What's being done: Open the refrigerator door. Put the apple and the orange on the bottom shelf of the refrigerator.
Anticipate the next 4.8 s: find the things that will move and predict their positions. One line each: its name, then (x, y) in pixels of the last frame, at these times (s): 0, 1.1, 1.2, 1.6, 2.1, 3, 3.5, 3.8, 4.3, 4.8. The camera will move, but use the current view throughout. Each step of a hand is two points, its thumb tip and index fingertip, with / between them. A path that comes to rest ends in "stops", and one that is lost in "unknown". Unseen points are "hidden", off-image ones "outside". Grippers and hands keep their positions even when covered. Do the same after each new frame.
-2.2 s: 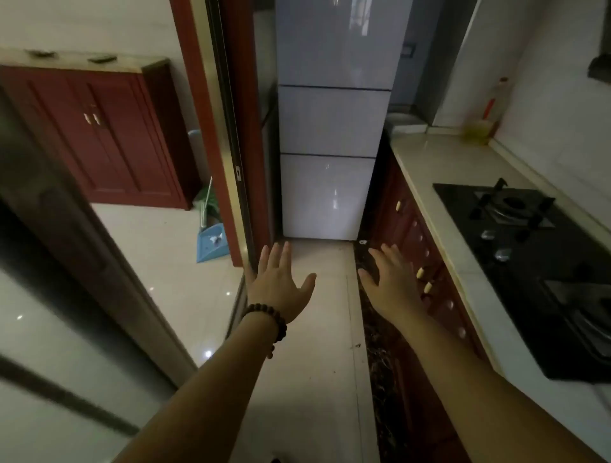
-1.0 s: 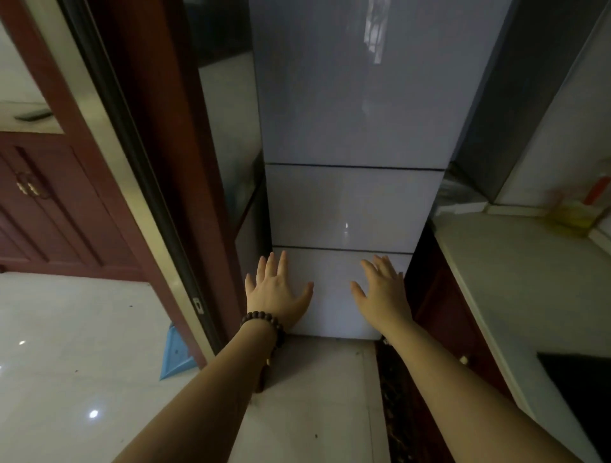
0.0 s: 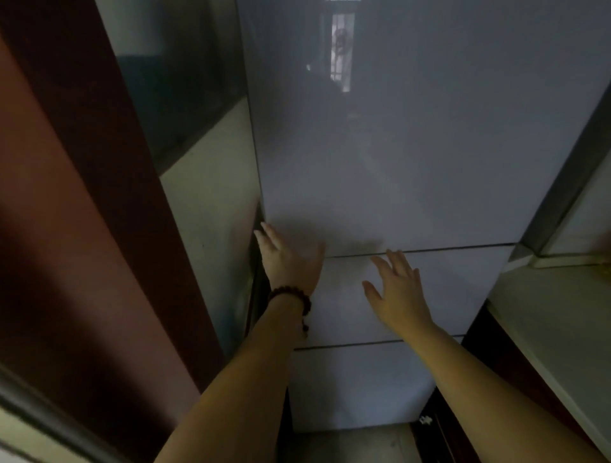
upper refrigerator door: (406, 119) (474, 139) (520, 156) outside outside outside outside stops
left hand: (324, 241)/(263, 225) (392, 352)/(342, 343) (438, 406)/(395, 392) outside outside outside unknown
right hand: (365, 280)/(373, 254) (501, 433)/(507, 377) outside/(571, 435) outside unknown

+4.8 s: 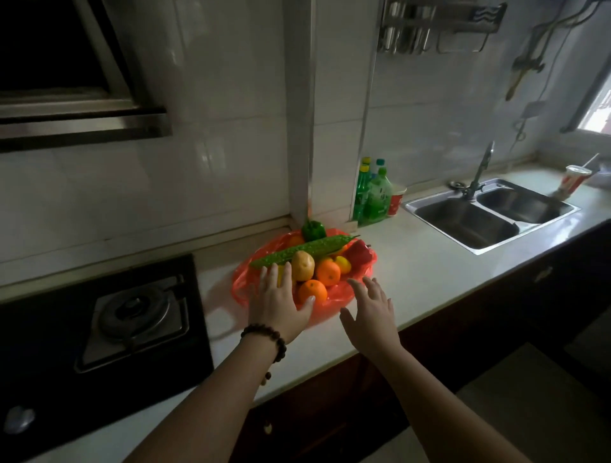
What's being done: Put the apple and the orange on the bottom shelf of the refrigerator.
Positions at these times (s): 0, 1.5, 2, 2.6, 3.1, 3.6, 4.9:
pale brownish-yellow fruit: (303, 265) (286, 256) (202, 301) hidden hidden hidden hidden
orange: (327, 272) (327, 267) (242, 270) outside hidden hidden hidden
left hand: (312, 292)/(286, 258) (302, 258)/(273, 236) (229, 290)/(176, 278) unknown
right hand: (339, 305)/(349, 274) (329, 270)/(315, 253) (244, 284)/(227, 250) unknown

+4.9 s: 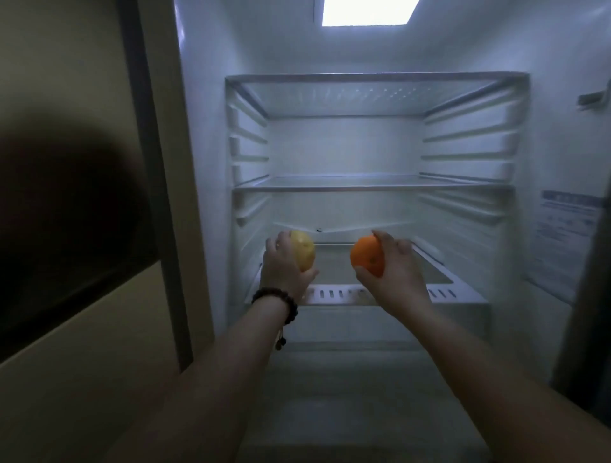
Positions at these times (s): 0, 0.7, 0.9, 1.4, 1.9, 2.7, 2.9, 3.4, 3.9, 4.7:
pale brownish-yellow fruit: (299, 251) (296, 238) (298, 237) hidden hidden (293, 242) stops
orange: (369, 255) (372, 244) (374, 242) (373, 236) (428, 154) (403, 165) (401, 163) (406, 165) stops
left hand: (319, 269)/(292, 235) (304, 245)/(286, 227) (309, 239)/(287, 218) (331, 222)/(317, 201) (367, 184)/(350, 162) (366, 185)/(340, 193) (368, 184)/(340, 192) (366, 187)/(345, 192) (379, 254)/(352, 206) unknown
right hand: (356, 264)/(375, 226) (361, 251)/(370, 217) (362, 251)/(373, 216) (359, 248)/(370, 201) (416, 152)/(429, 122) (394, 159)/(410, 155) (395, 166)/(410, 151) (405, 165)/(421, 128) (432, 278)/(452, 230) unknown

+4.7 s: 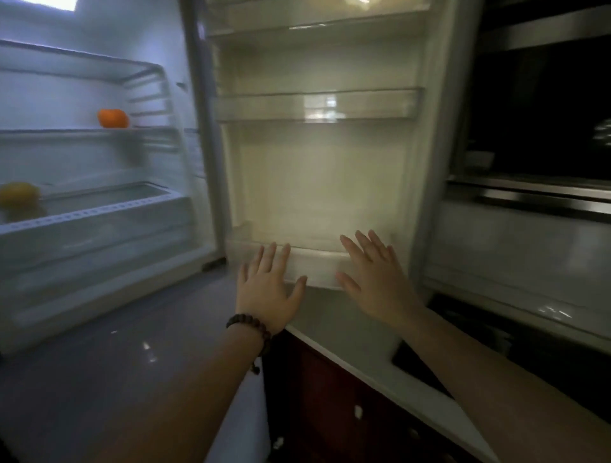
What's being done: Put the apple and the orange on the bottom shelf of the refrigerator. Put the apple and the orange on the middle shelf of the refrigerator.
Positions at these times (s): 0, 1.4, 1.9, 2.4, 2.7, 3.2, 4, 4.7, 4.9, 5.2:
yellow apple: hidden outside outside outside outside outside (595, 442) outside (230, 424) (162, 324)
orange: hidden outside outside outside outside outside outside (362, 441) (298, 388) (230, 296)
left hand: (304, 274)/(286, 239) outside outside outside outside outside outside/(586, 407) outside (269, 428)/(208, 408) (200, 324)/(141, 306)
right hand: (338, 268)/(344, 234) outside outside outside outside outside outside outside/(346, 400) (287, 414)/(284, 355) (220, 313)/(218, 272)

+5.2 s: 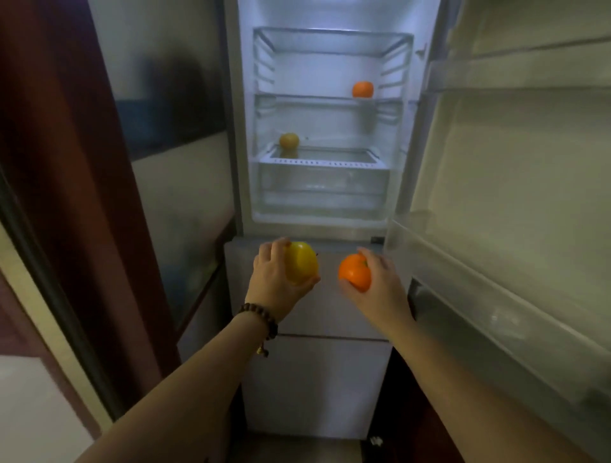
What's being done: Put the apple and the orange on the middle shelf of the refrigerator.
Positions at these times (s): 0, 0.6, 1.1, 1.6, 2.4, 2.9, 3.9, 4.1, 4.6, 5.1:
yellow apple: (299, 262) (291, 144) (291, 78) (312, 73) (324, 91) (325, 91) (321, 86) stops
orange: (357, 272) (337, 157) (334, 84) (348, 78) (347, 90) (346, 90) (339, 85) stops
left hand: (319, 278)/(290, 240) (307, 152)/(281, 129) (302, 84)/(280, 64) (325, 74)/(302, 61) (327, 86)/(314, 83) (323, 86)/(315, 81) (320, 70)/(310, 60) (314, 76)/(305, 65) (302, 99)/(295, 91) (329, 147)/(325, 130)
right hand: (340, 281)/(360, 246) (324, 159)/(340, 135) (321, 87)/(337, 66) (337, 75)/(348, 65) (344, 88)/(348, 77) (347, 91)/(349, 76) (331, 78)/(335, 74) (324, 82)/(331, 78) (315, 106)/(329, 96) (346, 162)/(363, 145)

